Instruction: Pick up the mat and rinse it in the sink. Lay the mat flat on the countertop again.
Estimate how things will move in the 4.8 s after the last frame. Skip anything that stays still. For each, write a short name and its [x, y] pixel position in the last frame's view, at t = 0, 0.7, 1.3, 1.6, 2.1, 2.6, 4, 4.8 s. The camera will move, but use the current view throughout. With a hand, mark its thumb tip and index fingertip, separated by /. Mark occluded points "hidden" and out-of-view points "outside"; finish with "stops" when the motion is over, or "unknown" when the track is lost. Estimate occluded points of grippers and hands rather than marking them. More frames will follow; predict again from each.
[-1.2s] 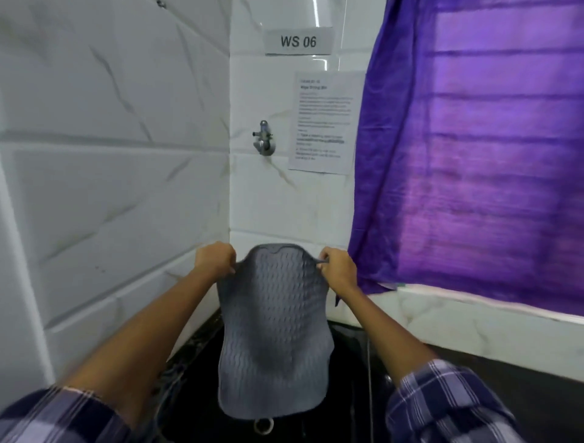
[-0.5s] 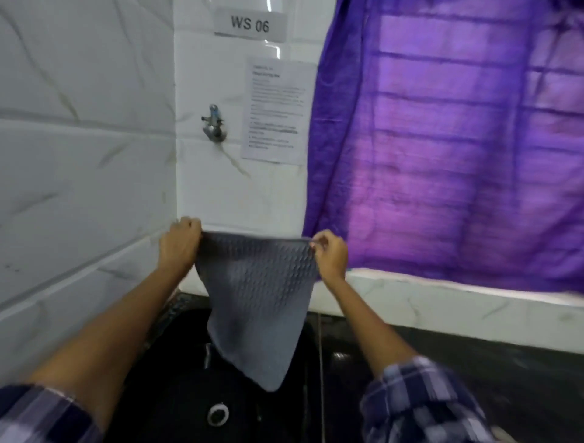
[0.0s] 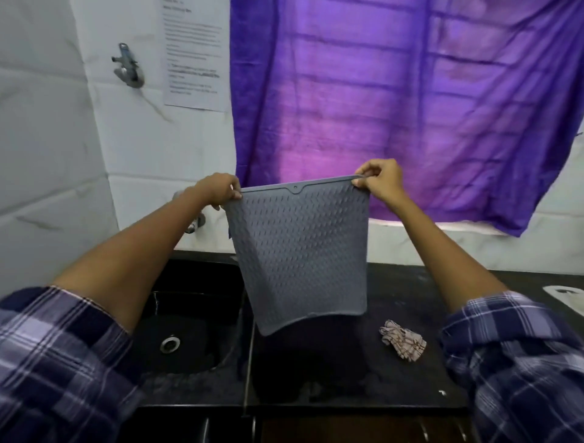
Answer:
gray silicone drying mat: [303, 254] [289, 317] [290, 318] [290, 318] [296, 327] [296, 333] [305, 330] [304, 334]
left hand: [239, 195]/[235, 194] [260, 267]/[258, 260] [242, 374]/[246, 369] [247, 369]/[248, 367] [254, 373]/[253, 376] [253, 301]/[252, 301] [268, 270]/[264, 269] [263, 271]/[257, 269]
right hand: [354, 185]/[356, 178] [321, 263]/[320, 259] [347, 367]/[346, 364] [348, 363]/[345, 359] [357, 379]/[354, 372] [334, 298]/[335, 301] [337, 271]/[340, 274] [332, 272]/[336, 276]

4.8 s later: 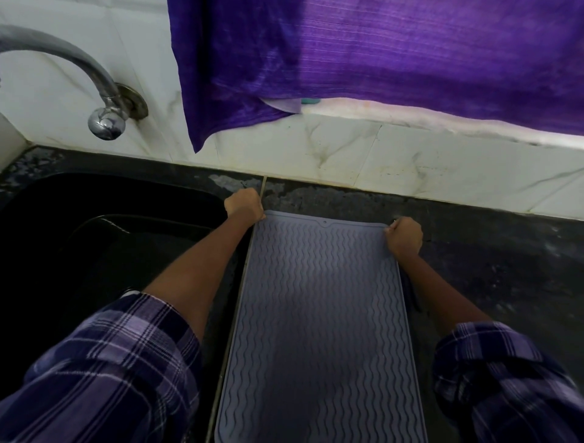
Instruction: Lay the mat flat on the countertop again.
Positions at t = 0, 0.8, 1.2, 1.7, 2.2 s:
gray silicone drying mat: [321, 329] [325, 337] [325, 350] [322, 350] [319, 362]
left hand: [264, 214]/[255, 207] [240, 367]/[244, 352] [232, 435]/[242, 422] outside/[238, 420] outside/[224, 437]
right hand: [389, 226]/[392, 231] [401, 368]/[407, 355] outside/[400, 442] outside/[398, 436] outside

